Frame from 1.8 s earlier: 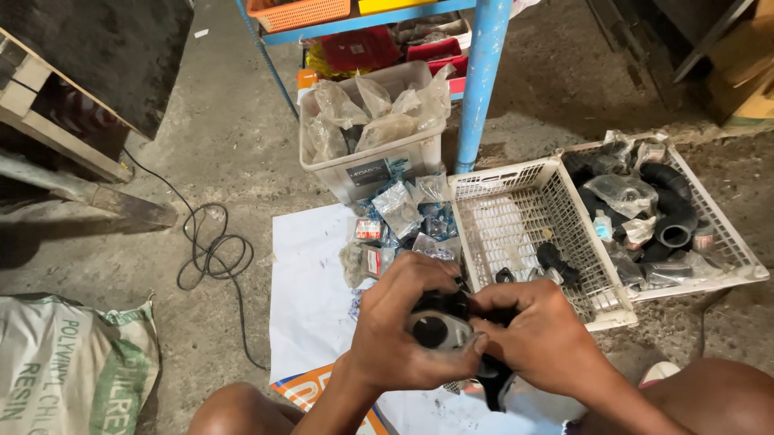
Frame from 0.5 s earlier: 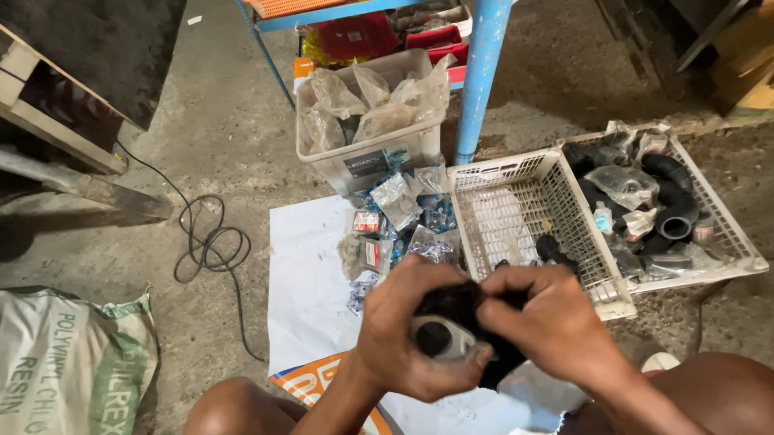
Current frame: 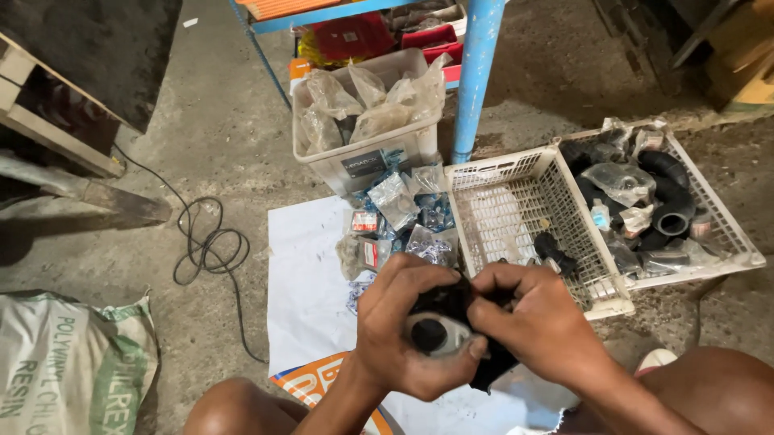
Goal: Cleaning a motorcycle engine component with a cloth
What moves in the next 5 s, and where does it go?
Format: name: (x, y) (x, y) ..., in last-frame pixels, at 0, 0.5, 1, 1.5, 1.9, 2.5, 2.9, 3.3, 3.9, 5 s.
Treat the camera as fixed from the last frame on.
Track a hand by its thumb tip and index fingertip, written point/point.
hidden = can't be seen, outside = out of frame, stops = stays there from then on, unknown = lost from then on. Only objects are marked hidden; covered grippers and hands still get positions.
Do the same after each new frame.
flanged metal and rubber intake manifold: (438, 324) (409, 292) (406, 293) (417, 305) (420, 312) (423, 310) (420, 308) (427, 306) (429, 283) (456, 261)
black cloth: (491, 348) (469, 328) (474, 303) (455, 324) (463, 339) (470, 324) (461, 325) (469, 321) (491, 299) (495, 306)
left hand: (480, 340)/(453, 281) (388, 271)/(408, 245) (395, 289)/(412, 251) (400, 263)/(426, 256) (413, 265)/(432, 261) (413, 261)/(432, 267) (399, 246)/(433, 265) (410, 254)/(435, 265) (455, 318)/(421, 229) (463, 305)/(437, 229)
right hand: (479, 313)/(469, 314) (483, 302)/(470, 292) (498, 287)/(488, 259) (461, 311)/(453, 283) (473, 302)/(454, 301) (488, 294)/(453, 287) (459, 288)/(448, 279) (472, 284)/(460, 278) (516, 260)/(502, 247) (493, 283)/(498, 249)

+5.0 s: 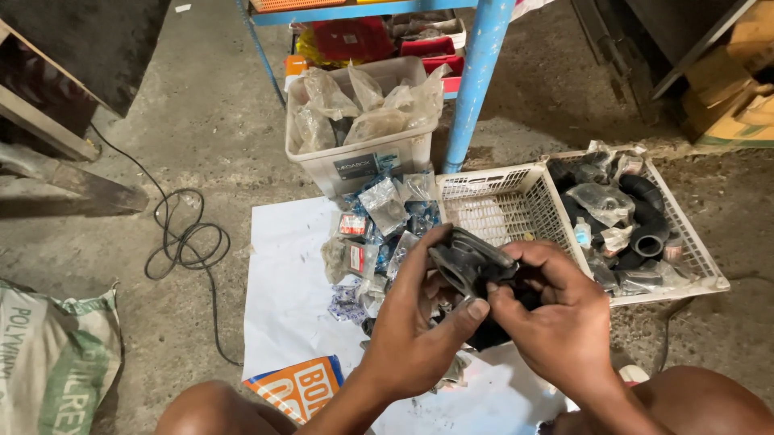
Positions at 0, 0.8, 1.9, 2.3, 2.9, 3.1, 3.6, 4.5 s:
flanged metal and rubber intake manifold: (468, 265) (460, 263) (445, 279) (433, 267) (443, 280) (448, 275) (436, 284) (440, 307)
black cloth: (502, 312) (491, 323) (478, 337) (459, 335) (480, 319) (488, 308) (478, 332) (483, 281)
left hand: (478, 309)/(451, 232) (463, 303)/(430, 223) (428, 265)/(445, 235) (410, 257)/(424, 225) (421, 258)/(444, 239) (425, 258)/(440, 232) (413, 254)/(432, 229) (430, 266)/(443, 262)
right hand: (501, 289)/(508, 255) (496, 289)/(500, 259) (480, 304)/(475, 296) (462, 315)/(456, 312) (490, 291)/(498, 264) (477, 299)/(481, 272) (508, 269)/(501, 260) (514, 281)/(499, 244)

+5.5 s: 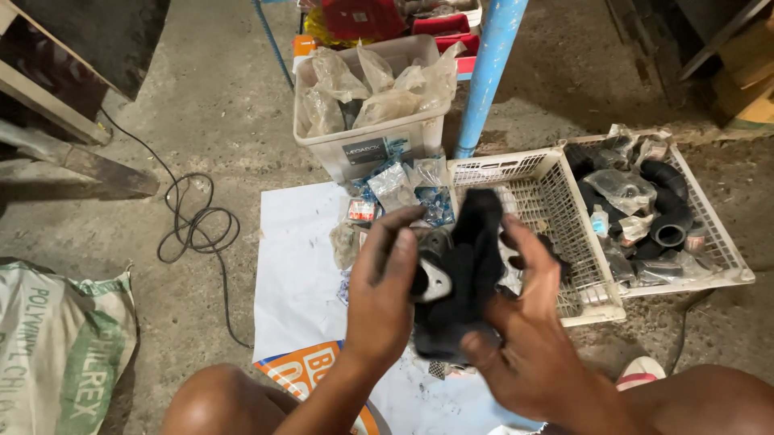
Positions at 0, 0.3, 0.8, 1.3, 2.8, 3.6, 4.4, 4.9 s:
flanged metal and rubber intake manifold: (431, 272) (439, 299) (426, 280) (429, 308) (459, 277) (469, 292) (458, 299) (462, 313)
black cloth: (464, 280) (458, 279) (465, 296) (463, 305) (493, 310) (495, 333) (491, 325) (487, 337)
left hand: (403, 237)/(424, 214) (434, 265)/(443, 237) (396, 241)/(410, 232) (400, 266)/(421, 240) (459, 288)/(461, 252) (464, 305)/(463, 259) (460, 304)/(474, 261) (470, 320)/(481, 276)
right hand: (472, 335)/(454, 286) (443, 356)/(444, 277) (448, 323)/(452, 291) (444, 370)/(446, 299) (477, 313)/(492, 316) (480, 327)/(495, 315) (471, 330)/(489, 329) (483, 345)/(501, 334)

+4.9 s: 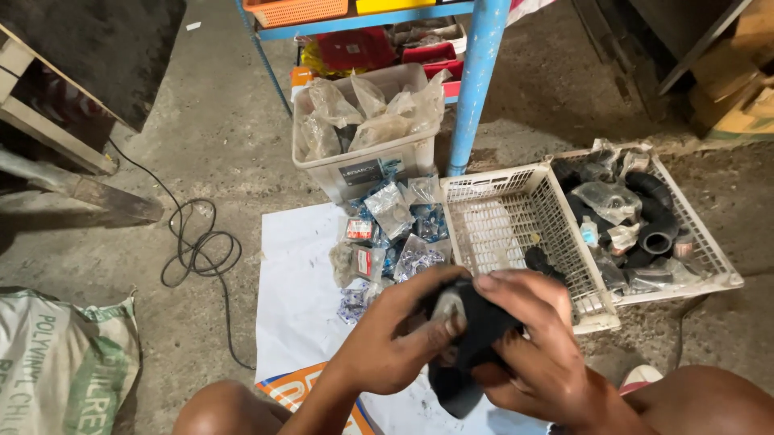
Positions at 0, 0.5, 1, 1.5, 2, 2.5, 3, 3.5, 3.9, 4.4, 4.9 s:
flanged metal and rubber intake manifold: (447, 317) (440, 307) (446, 312) (439, 312) (426, 279) (429, 281) (431, 283) (435, 294) (443, 330) (439, 317) (426, 306)
black cloth: (474, 340) (480, 312) (482, 315) (471, 300) (472, 306) (490, 325) (459, 345) (463, 335) (473, 339) (491, 341) (495, 332)
left hand: (454, 323)/(466, 282) (449, 309)/(456, 270) (461, 308)/(468, 297) (451, 299)/(465, 289) (400, 260)/(440, 259) (404, 263)/(428, 255) (422, 284)/(434, 250) (436, 295)/(442, 256) (452, 339)/(469, 289) (458, 331)/(455, 279) (446, 318)/(437, 269)
right hand: (470, 347)/(486, 336) (448, 338)/(470, 301) (445, 347)/(468, 317) (448, 337)/(453, 299) (462, 337)/(478, 287) (506, 318)/(511, 314) (464, 335)/(463, 299) (469, 338)/(457, 281) (472, 337)/(459, 291) (503, 322)/(486, 287) (505, 322)/(489, 285)

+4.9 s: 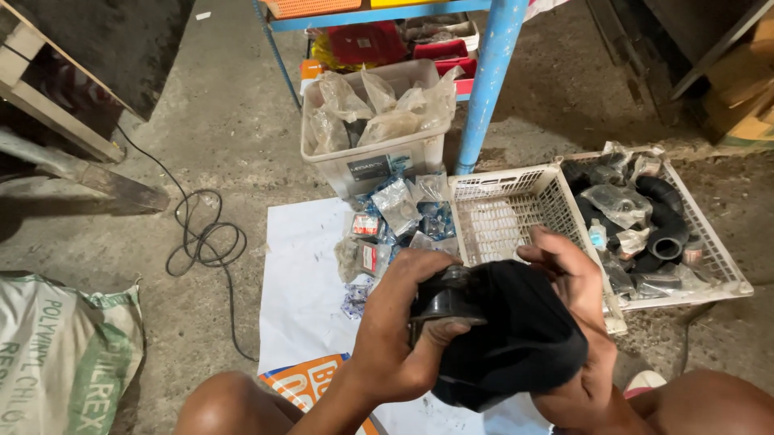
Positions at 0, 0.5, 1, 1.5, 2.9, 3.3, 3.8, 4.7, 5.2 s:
flanged metal and rubber intake manifold: (446, 304) (449, 308) (445, 285) (429, 261) (447, 304) (431, 286) (437, 286) stops
black cloth: (514, 334) (486, 353) (473, 330) (469, 329) (479, 333) (468, 337) (463, 310) (467, 296) (467, 294)
left hand: (467, 318)/(458, 267) (459, 320)/(469, 268) (444, 280)/(447, 245) (407, 251)/(428, 215) (462, 306)/(465, 274) (409, 268)/(434, 244) (413, 262)/(449, 256) (434, 265)/(448, 254) (423, 255)/(442, 261)
right hand: (524, 324)/(508, 285) (495, 327)/(489, 287) (486, 332)/(463, 277) (470, 342)/(471, 290) (481, 368)/(471, 290) (466, 367)/(459, 296) (447, 356)/(456, 289) (467, 355)/(450, 284) (446, 356)/(452, 277)

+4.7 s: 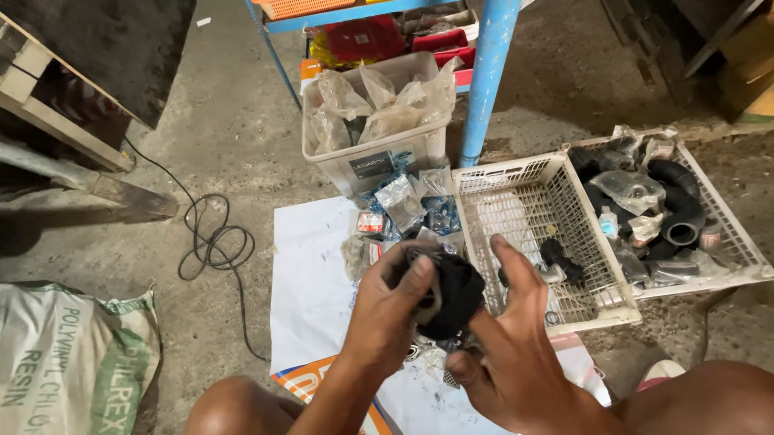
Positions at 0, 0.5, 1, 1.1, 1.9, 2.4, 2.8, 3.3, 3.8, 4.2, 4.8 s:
flanged metal and rubber intake manifold: (429, 290) (432, 287) (431, 294) (422, 288) (435, 289) (437, 301) (446, 319) (423, 280) (427, 285) (423, 275) (406, 259)
black cloth: (455, 295) (456, 293) (455, 293) (446, 299) (476, 319) (472, 314) (482, 328) (488, 326) (454, 320) (451, 313) (444, 342)
left hand: (421, 264)/(439, 252) (412, 254)/(434, 259) (418, 259)/(436, 269) (400, 252)/(421, 267) (411, 262)/(430, 256) (438, 283)/(442, 272) (455, 321)/(452, 287) (387, 243)/(425, 253) (402, 255)/(433, 260) (390, 246)/(425, 265) (366, 235)/(408, 236)
right hand: (454, 354)/(439, 282) (434, 357)/(442, 275) (427, 366)/(444, 269) (409, 381)/(434, 288) (500, 323)/(500, 314) (470, 322)/(477, 299) (489, 314)/(472, 318) (501, 324)/(500, 316) (443, 338)/(450, 282) (438, 331)/(439, 302) (459, 345)/(460, 282)

